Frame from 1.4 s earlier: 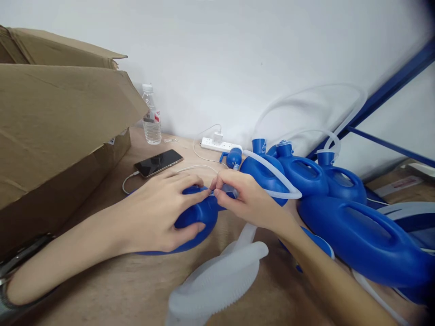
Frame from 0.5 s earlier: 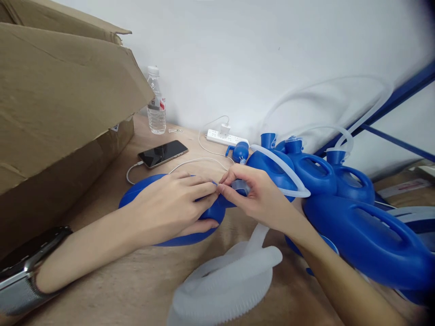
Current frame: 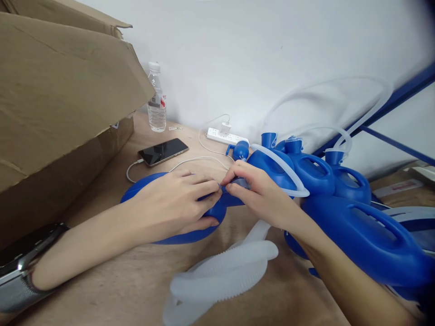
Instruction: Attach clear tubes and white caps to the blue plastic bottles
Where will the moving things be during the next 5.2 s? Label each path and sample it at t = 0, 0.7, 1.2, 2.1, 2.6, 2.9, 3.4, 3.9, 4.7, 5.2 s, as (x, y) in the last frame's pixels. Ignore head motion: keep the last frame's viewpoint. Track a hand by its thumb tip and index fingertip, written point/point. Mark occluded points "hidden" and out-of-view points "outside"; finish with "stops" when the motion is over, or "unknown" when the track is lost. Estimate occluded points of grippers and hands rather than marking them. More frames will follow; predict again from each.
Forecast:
blue plastic bottle with handle: (177, 210) (194, 219) (212, 213) (213, 209) (223, 213) (216, 199) (219, 210) (220, 211) (229, 188) (246, 174)
coiled clear tube with white cap: (223, 273) (267, 301) (280, 325) outside outside (273, 323) (281, 320) (262, 311) (234, 215) (251, 196)
small blue funnel cup with handle: (300, 249) (300, 249) (300, 249) (300, 249) (300, 249) (300, 249) (367, 284) (336, 261) (338, 299) (333, 258)
left hand: (219, 218)/(216, 199) (223, 216)/(226, 187) (233, 221)/(246, 177) (265, 234)/(259, 194) (267, 236)/(259, 195) (263, 227)/(262, 171) (220, 238)/(228, 207) outside/(249, 277) (206, 216)/(206, 184) (237, 191)/(229, 167)
right hand: (228, 184)/(223, 189) (251, 214)/(244, 173) (262, 236)/(256, 184) (265, 206)/(244, 200) (280, 212)/(256, 199) (290, 197)/(259, 177) (331, 269)/(317, 227) (335, 273)/(337, 244) (325, 310)/(367, 286) (318, 268)/(358, 240)

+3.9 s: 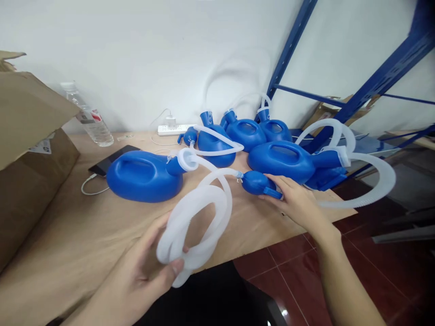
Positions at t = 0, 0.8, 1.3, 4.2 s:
blue plastic bottle with handle: (145, 177) (164, 164) (183, 150) (174, 150)
coiled clear tube with white cap: (196, 226) (184, 184) (198, 166) (208, 162)
small blue funnel cup with handle: (260, 185) (254, 204) (258, 184) (257, 185)
left hand: (178, 252)/(182, 211) (158, 192)/(156, 170) (181, 165)/(175, 152) unknown
right hand: (261, 192)/(263, 174) (254, 215)/(264, 187) (254, 195)/(268, 165) (175, 205)/(172, 203)

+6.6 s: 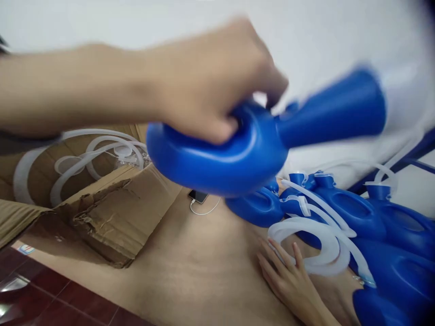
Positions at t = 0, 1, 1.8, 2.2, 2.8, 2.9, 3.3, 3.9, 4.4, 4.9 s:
blue plastic bottle with handle: (221, 149) (217, 238) (217, 241) (212, 238) (211, 246) (212, 246) (212, 248) (215, 252) (210, 253) (209, 252)
white bottle cap with strap: (398, 98) (260, 239) (268, 234) (262, 237) (264, 247) (265, 248) (267, 249) hidden hidden (269, 244)
left hand: (235, 150)/(229, 138) (217, 224)/(239, 222) (203, 263)/(208, 235) (208, 247)/(205, 213) (210, 243)/(204, 219) (209, 243)/(204, 219) (209, 244)/(207, 221) (222, 245)/(213, 234) (216, 240)/(211, 237) (212, 238)/(210, 236)
right hand: (265, 265)/(257, 257) (268, 271)/(271, 229) (266, 249)/(263, 215) (256, 257)/(252, 216) (260, 206)/(257, 227) (255, 206)/(258, 229) (243, 219)/(254, 236) (235, 230)/(243, 238) (230, 229)/(239, 242) (282, 195)/(288, 230)

